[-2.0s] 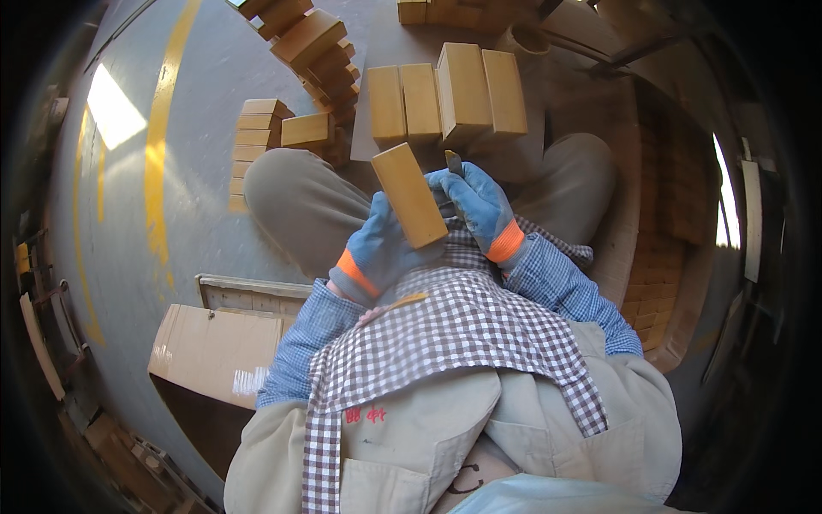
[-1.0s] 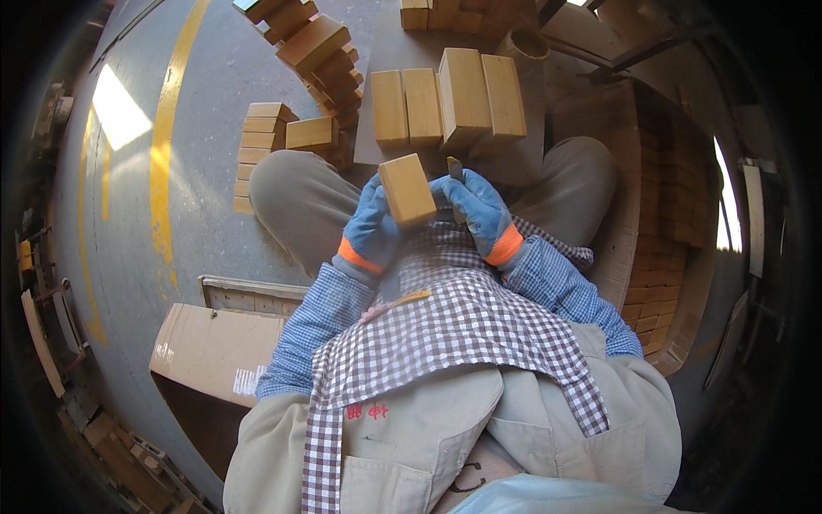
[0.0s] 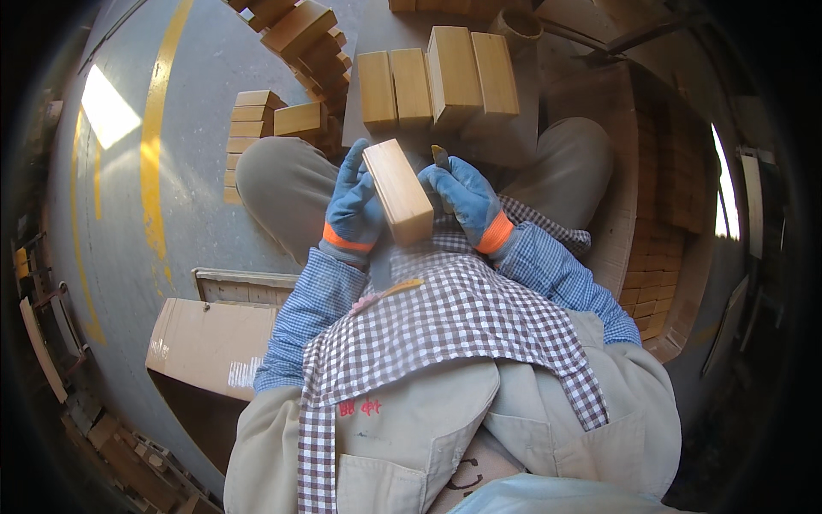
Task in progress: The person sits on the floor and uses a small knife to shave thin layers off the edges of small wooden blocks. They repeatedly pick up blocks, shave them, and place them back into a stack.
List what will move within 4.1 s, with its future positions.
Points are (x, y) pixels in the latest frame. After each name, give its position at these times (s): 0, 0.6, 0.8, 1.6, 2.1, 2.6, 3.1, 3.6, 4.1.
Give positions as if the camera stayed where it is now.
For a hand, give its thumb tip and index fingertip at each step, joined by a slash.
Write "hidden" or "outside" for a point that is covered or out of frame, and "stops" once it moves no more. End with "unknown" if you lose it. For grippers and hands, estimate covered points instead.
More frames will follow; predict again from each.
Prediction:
small flat knife: (442, 161) (443, 159) (441, 160) (410, 170) (396, 179) (397, 205) (401, 222) (402, 192) (401, 179)
left hand: (368, 182)/(366, 145) (369, 177)/(393, 156) (367, 176)/(396, 161) (352, 171)/(404, 171) (353, 170)/(405, 170) (355, 171)/(404, 172) (356, 173)/(406, 174) (358, 169)/(407, 170) (363, 171)/(407, 173)
right hand: (434, 172)/(424, 181) (435, 171)/(424, 179) (434, 170)/(421, 176) (428, 181)/(418, 166) (407, 188)/(396, 176) (409, 215)/(396, 200) (419, 226)/(397, 215) (414, 193)/(408, 182) (413, 183)/(415, 174)

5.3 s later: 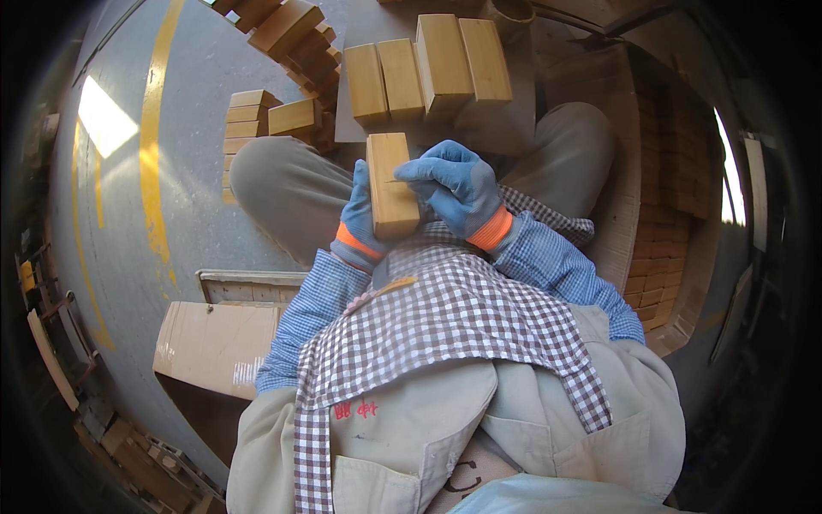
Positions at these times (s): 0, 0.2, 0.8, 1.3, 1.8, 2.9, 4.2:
small flat knife: (401, 180) (392, 178) (404, 174) (391, 202) (410, 160) (426, 146) (423, 143)
right hand: (411, 187)/(405, 175) (406, 188)/(397, 175) (414, 181)/(402, 170) (405, 205)/(394, 196) (425, 166)/(417, 168) (437, 154)/(430, 158) (435, 152)/(428, 154)

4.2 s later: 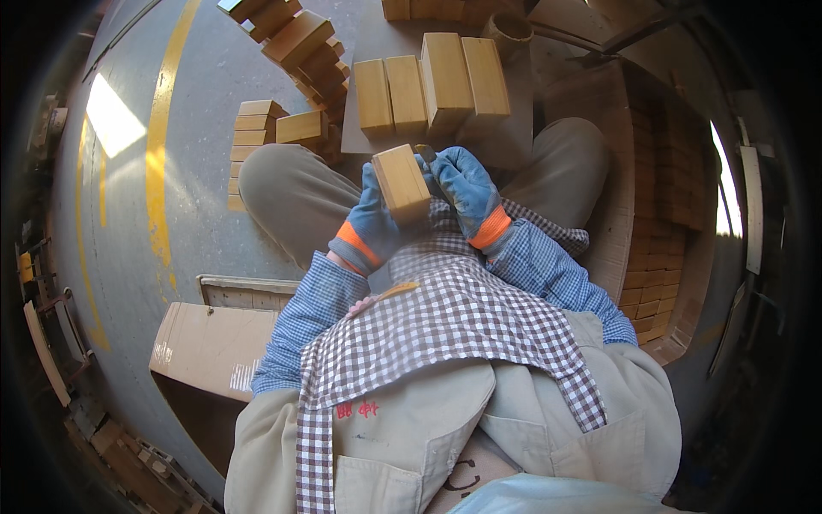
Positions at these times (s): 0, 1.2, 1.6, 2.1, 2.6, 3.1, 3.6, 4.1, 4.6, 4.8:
small flat knife: (426, 155) (431, 160) (430, 159) (430, 154) (377, 152) (409, 151) (522, 143) (464, 147) (440, 138) (441, 140)
small wooden block: (401, 185) (402, 192) (402, 197) (394, 178) (279, 136) (289, 117) stops
small wooden block: (446, 78) (446, 78) (446, 78) (446, 78) (446, 78) (446, 78) (433, 65) (402, 146) (406, 159) (407, 160)
left hand: (361, 167)/(412, 166) (351, 166)/(396, 154) (413, 195)/(375, 154) (427, 211)/(371, 144) (286, 125)/(259, 130) (304, 115)/(261, 112) (458, 81)/(392, 60) (365, 145)/(397, 133) (375, 147)/(420, 141) (375, 147)/(423, 142)
right hand: (438, 164)/(431, 166) (438, 164)/(431, 169) (440, 163)/(429, 166) (443, 160)/(428, 165) (391, 155)/(385, 160) (428, 151)/(416, 154) (528, 151)/(518, 154) (475, 154)/(465, 158) (448, 144)/(440, 151) (449, 144)/(440, 152)

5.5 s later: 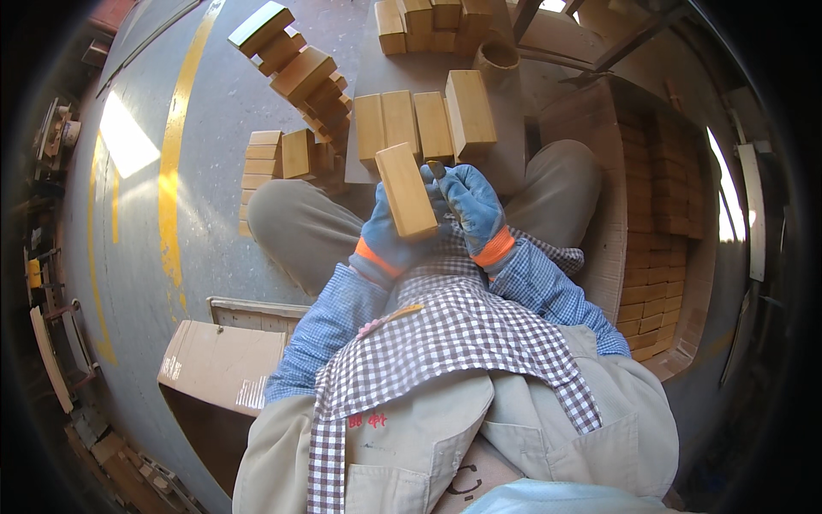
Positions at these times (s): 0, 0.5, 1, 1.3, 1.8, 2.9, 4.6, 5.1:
small wooden block: (406, 191) (419, 206) (414, 204) (414, 204) (416, 207) (412, 208) (410, 206) (396, 176)
left hand: (382, 182)/(424, 176) (387, 191)/(419, 182) (384, 193)/(419, 187) (385, 192)/(424, 191) (380, 195)/(418, 186) (377, 192)/(417, 184) (379, 189)/(426, 189) (351, 163)/(415, 164)

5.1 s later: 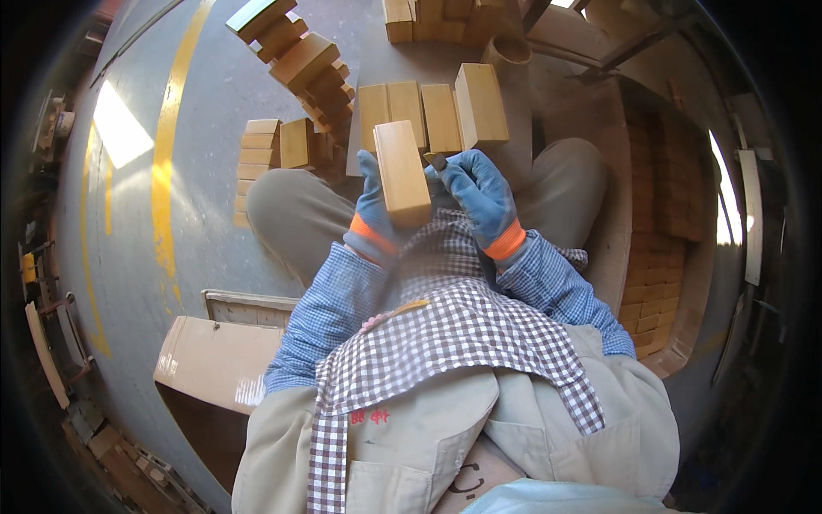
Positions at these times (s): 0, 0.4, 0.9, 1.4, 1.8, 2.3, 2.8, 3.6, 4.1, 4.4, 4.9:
small flat knife: (438, 163) (411, 172) (400, 185) (404, 202) (403, 177) (402, 199) (406, 178) (461, 166) stops
small wooden block: (402, 172) (401, 162) (402, 164) (403, 165) (402, 164) (403, 166) (403, 165) (419, 187) (417, 184) (418, 181) (408, 164)
left hand: (355, 157)/(421, 159) (354, 148)/(415, 150) (358, 147)/(416, 152) (356, 148)/(414, 155) (357, 149)/(416, 153) (357, 149)/(415, 154) (359, 149)/(415, 154) (446, 225)/(411, 167) (444, 227)/(408, 160) (445, 226)/(411, 161) (412, 176)/(413, 142)
right hand: (449, 174)/(441, 175) (428, 181)/(416, 167) (418, 196)/(411, 182) (427, 211)/(414, 195) (428, 184)/(410, 169) (432, 197)/(409, 190) (438, 181)/(426, 171) (468, 175)/(456, 183) (473, 174)/(451, 178) (470, 174)/(457, 182) (471, 171)/(455, 175)

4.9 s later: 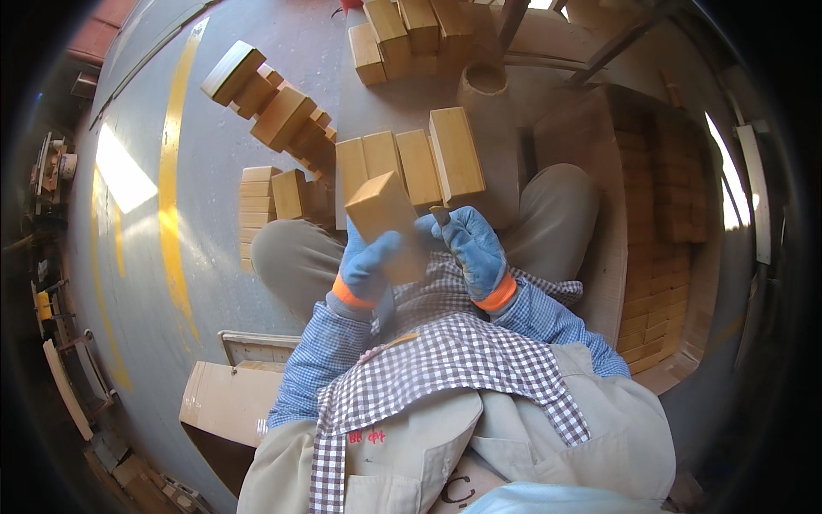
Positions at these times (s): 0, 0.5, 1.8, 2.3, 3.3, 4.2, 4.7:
small flat knife: (442, 217) (500, 193) (443, 208) (444, 197) (494, 74) (470, 105) (452, 129)
small wooden block: (387, 226) (338, 45) (363, 39) stops
small wooden block: (456, 154) (456, 154) (402, 230) (399, 224) (386, 200) stops
left hand: (391, 239)/(393, 197) (329, 29)/(340, 38) (385, 217)/(421, 210) (367, 217)/(411, 208) (360, 197)/(401, 191) (363, 197)/(404, 190) (367, 197)/(405, 191)
right hand: (449, 225)/(436, 227) (509, 199)/(491, 201) (449, 221)/(441, 225) (454, 205)/(448, 210) (503, 73)/(504, 67) (502, 82)/(503, 77) (481, 137)/(467, 129)

